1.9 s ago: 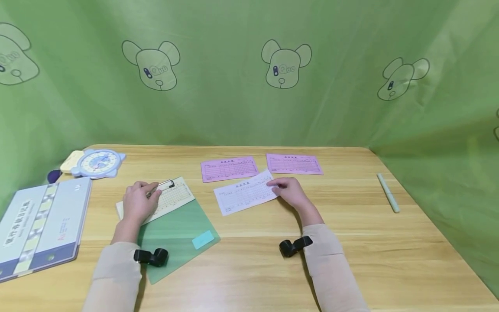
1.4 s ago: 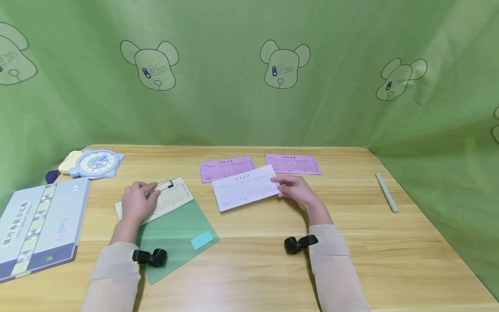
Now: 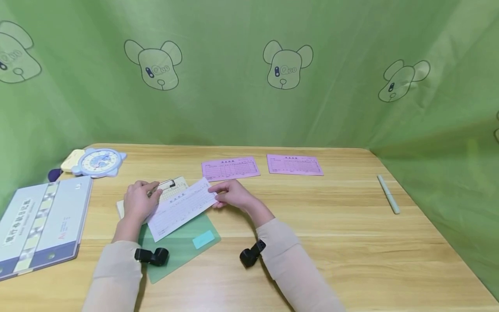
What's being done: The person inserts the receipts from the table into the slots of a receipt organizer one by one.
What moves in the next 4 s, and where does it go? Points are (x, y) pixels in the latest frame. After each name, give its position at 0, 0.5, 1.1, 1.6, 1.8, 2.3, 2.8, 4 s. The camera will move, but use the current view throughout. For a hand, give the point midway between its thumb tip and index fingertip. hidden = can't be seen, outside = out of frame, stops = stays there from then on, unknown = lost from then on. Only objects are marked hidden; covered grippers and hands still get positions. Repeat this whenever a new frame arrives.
white receipt: (182, 210) (170, 209) (165, 206) (161, 201) stops
right hand: (225, 194) (211, 196) (205, 195) (203, 193) (202, 192) (200, 191) (201, 192) (265, 173)

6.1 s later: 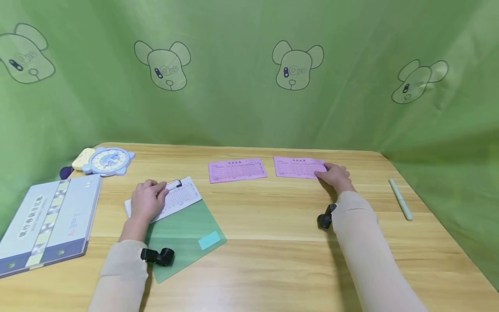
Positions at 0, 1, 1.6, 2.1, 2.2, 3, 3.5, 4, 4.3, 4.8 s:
pink receipt: (302, 167) (307, 160) (244, 170) (206, 198) (200, 202) (172, 208) (168, 205) (166, 201) stops
right hand: (332, 167) (343, 167) (284, 168) (248, 183) (243, 186) (212, 196) (209, 195) stops

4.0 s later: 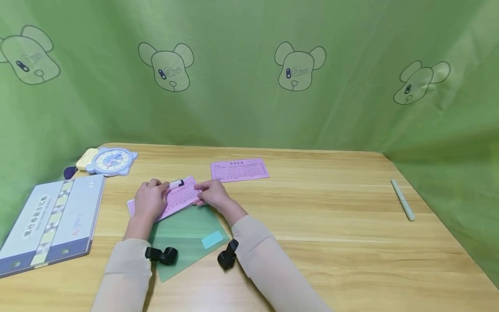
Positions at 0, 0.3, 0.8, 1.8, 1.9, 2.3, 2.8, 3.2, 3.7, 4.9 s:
pink receipt: (240, 170) (240, 170) (240, 170) (240, 170) (240, 170) (240, 170) (238, 170) (239, 176) (238, 177) (188, 208)
right hand: (210, 191) (209, 191) (211, 191) (262, 164) (265, 162) (271, 164) (269, 166) (274, 167) (276, 173) (229, 192)

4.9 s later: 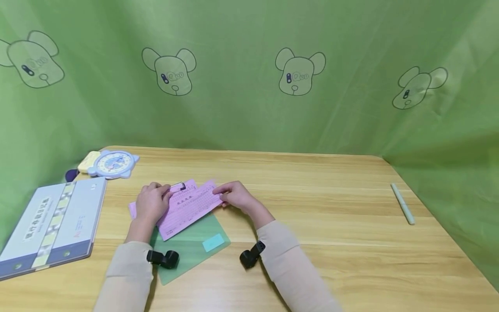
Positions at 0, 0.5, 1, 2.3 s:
pink receipt: (189, 211) (179, 210) (175, 208) hidden
right hand: (230, 195) (217, 197) (214, 197) unknown

